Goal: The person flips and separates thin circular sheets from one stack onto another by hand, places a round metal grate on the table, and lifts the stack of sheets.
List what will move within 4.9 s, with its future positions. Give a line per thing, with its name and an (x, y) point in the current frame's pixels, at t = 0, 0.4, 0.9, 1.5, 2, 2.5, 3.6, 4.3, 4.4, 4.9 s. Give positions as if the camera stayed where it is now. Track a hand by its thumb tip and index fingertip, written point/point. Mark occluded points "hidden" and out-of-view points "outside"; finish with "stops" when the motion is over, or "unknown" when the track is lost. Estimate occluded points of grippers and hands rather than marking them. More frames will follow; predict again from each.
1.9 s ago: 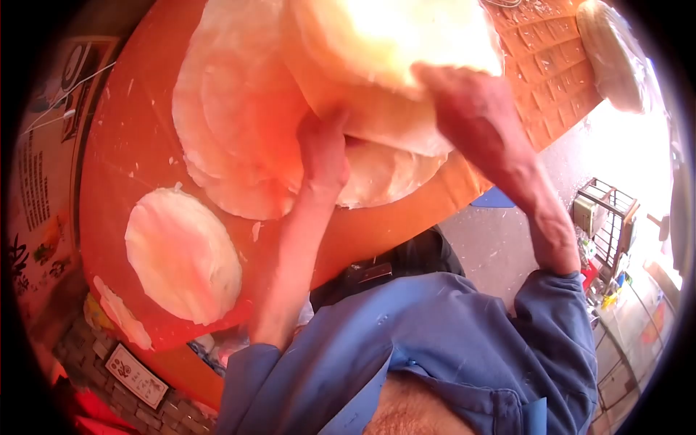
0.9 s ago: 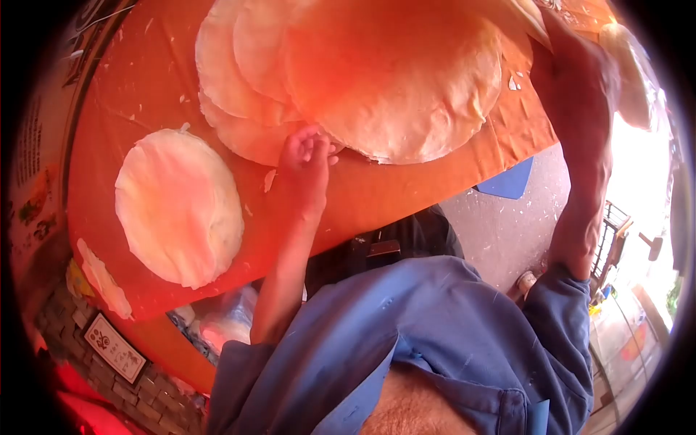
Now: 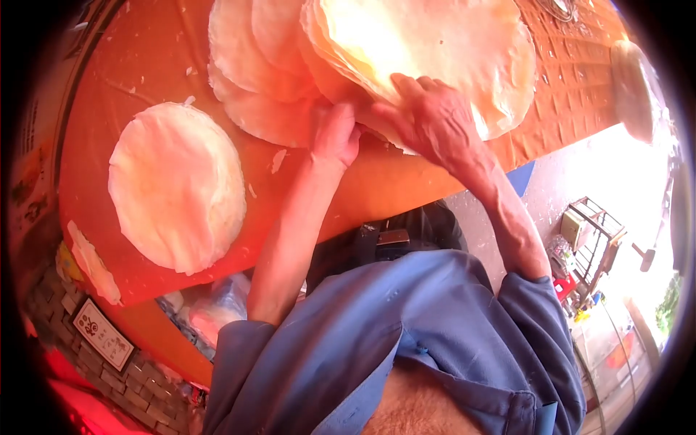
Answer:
bunch of thin round dough sheets: (419, 60) (421, 71) (402, 98) (397, 92) (388, 103) (371, 55) (331, 99) (162, 206) (172, 198) (182, 196)
left hand: (361, 87)/(360, 75) (388, 111)/(395, 100) (331, 152)/(337, 144) (319, 164)/(338, 144) (337, 169)/(348, 155) (349, 186)/(341, 156) (256, 151)/(253, 136) (143, 262)/(140, 253) (157, 253)/(155, 248) (162, 255)/(160, 250)
right hand: (394, 106)/(403, 79) (464, 101)/(472, 94) unknown

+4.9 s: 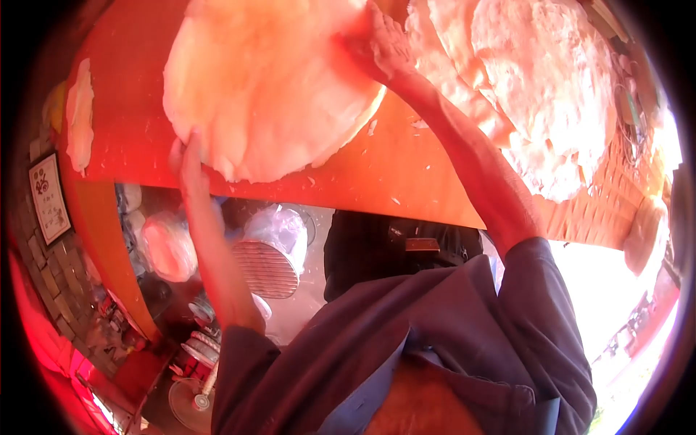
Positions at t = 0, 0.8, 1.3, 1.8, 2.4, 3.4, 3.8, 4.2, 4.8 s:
bunch of thin round dough sheets: (277, 78) (280, 61) stops
bunch of thin round dough sheets: (535, 65) (535, 65) (545, 56) (539, 61) (540, 76) (564, 87) (578, 88) (540, 101) (534, 101)
left hand: (192, 131)/(190, 124) (238, 92)/(219, 66) (232, 74)/(216, 56) (523, 142)/(517, 132) (523, 133)/(518, 128) (564, 123)/(558, 126) (595, 113)/(593, 120) (501, 110)/(503, 112) (530, 136)/(523, 120)
right hand: (343, 38)/outside (498, 106)/(520, 78) (581, 105)/(576, 102) (572, 129)/(568, 124) (567, 136)/(572, 124) (611, 144)/(607, 137) (641, 139)/(638, 131) (583, 162)/(579, 151) (537, 161)/(547, 142)

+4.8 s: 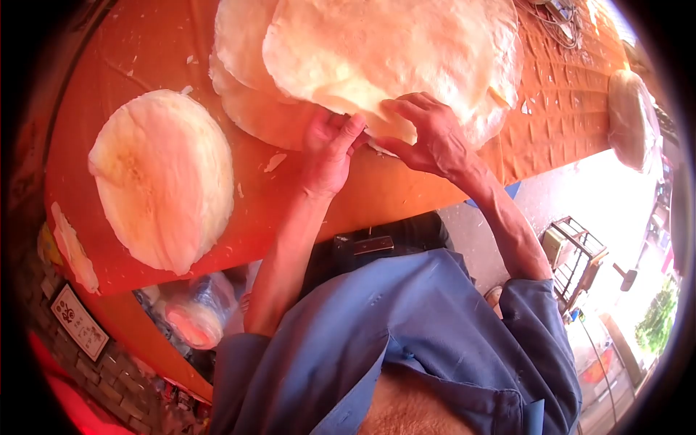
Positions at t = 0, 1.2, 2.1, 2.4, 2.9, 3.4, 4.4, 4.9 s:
bunch of thin round dough sheets: (386, 57) (403, 74) (383, 102) (381, 94) (383, 107) (375, 103) (398, 130) (384, 106)
left hand: (358, 117)/(352, 101) (332, 153)/(332, 145) (322, 164)/(329, 159) (318, 169)/(324, 157) (320, 169)/(330, 154) (297, 160)/(298, 141) (274, 159)/(289, 140) (273, 164)/(293, 150)

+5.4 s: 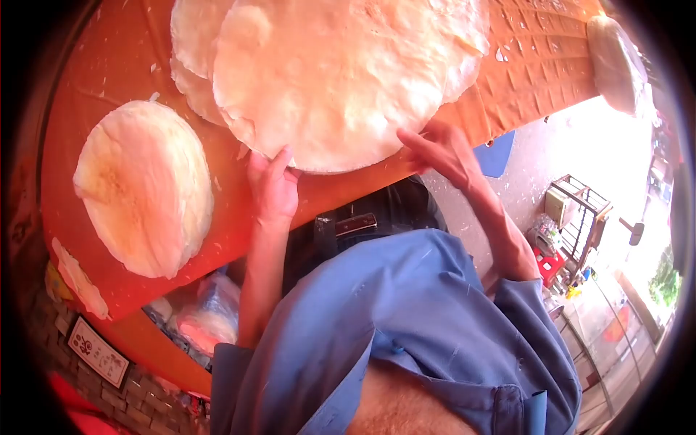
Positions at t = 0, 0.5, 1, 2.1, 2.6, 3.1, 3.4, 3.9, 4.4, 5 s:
bunch of thin round dough sheets: (332, 76) (313, 30) outside outside outside (310, 20) (316, 31) outside outside outside
left hand: (287, 149)/(277, 125) (198, 110)/(229, 91) (241, 94)/(248, 91) (241, 26)/(251, 24) (285, 72)/(294, 73) (358, 118)/(367, 122) (390, 126)/(381, 117) (389, 135)/(384, 121) (248, 75)/(256, 70) (248, 48)/(253, 49)
right hand: (404, 134)/(417, 136) (384, 38)/(395, 37) outside (406, 2)/outside unknown

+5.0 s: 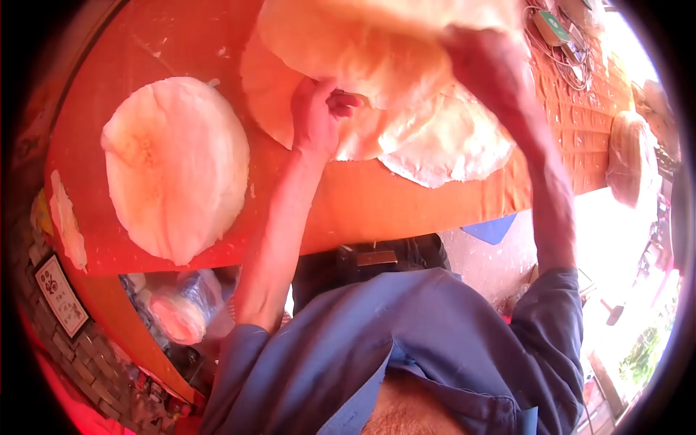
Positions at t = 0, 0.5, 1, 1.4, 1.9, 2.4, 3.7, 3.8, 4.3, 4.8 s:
bunch of thin round dough sheets: (386, 33) (382, 39) (387, 44) (379, 34) (395, 92) (329, 105) (367, 125) (368, 124) (370, 126) (149, 191)
left hand: (331, 80)/(335, 82) (342, 86)/(351, 83) (335, 71)/(345, 61) (329, 135)/(344, 119) (370, 172)/(369, 164) (272, 162)/(294, 134) (288, 162)/(279, 144) (296, 169)/(286, 147) (275, 169)/(272, 144) (121, 243)/(119, 226)
right hand: (458, 45)/(450, 44) (385, 75)/(382, 76) (369, 88)/(369, 74) (424, 96)/(419, 88) (346, 173)/(375, 133) (406, 156)/(409, 129) (466, 102)/(458, 102) (465, 105)/(457, 102) (493, 45)/(493, 31) (176, 88)/(178, 86)

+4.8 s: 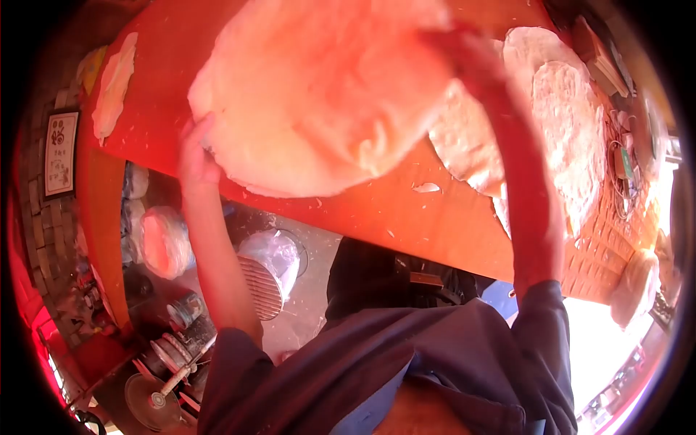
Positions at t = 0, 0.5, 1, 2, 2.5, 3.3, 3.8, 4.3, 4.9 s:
bunch of thin round dough sheets: (321, 87) (305, 107) (306, 109) (321, 90) stops
thin round dough sheet: (563, 120) (563, 120) (563, 120) (551, 118) (557, 110) (568, 188) (566, 185) (611, 211) (552, 167)
layered round dough sheets: (473, 125) (473, 125) (473, 125) (473, 125) (473, 125) (467, 118) (472, 142) (496, 152) (455, 136)
left hand: (212, 116)/(216, 102) (217, 137)/(208, 133) (208, 147)/(225, 130) (260, 205)/(277, 203) (354, 202)/(371, 203) (496, 179)/(500, 169) (506, 204)/(502, 181) (483, 182)/(488, 173) (473, 158)/(489, 154)
right hand: (431, 37)/(419, 36) (378, 66)/(403, 54) (398, 49)/(397, 59) (537, 164)/(554, 156) (554, 151)/(555, 147) (519, 244)/(533, 224) (535, 233)/(539, 232) (628, 219)/(631, 213) (533, 198)/(533, 196)

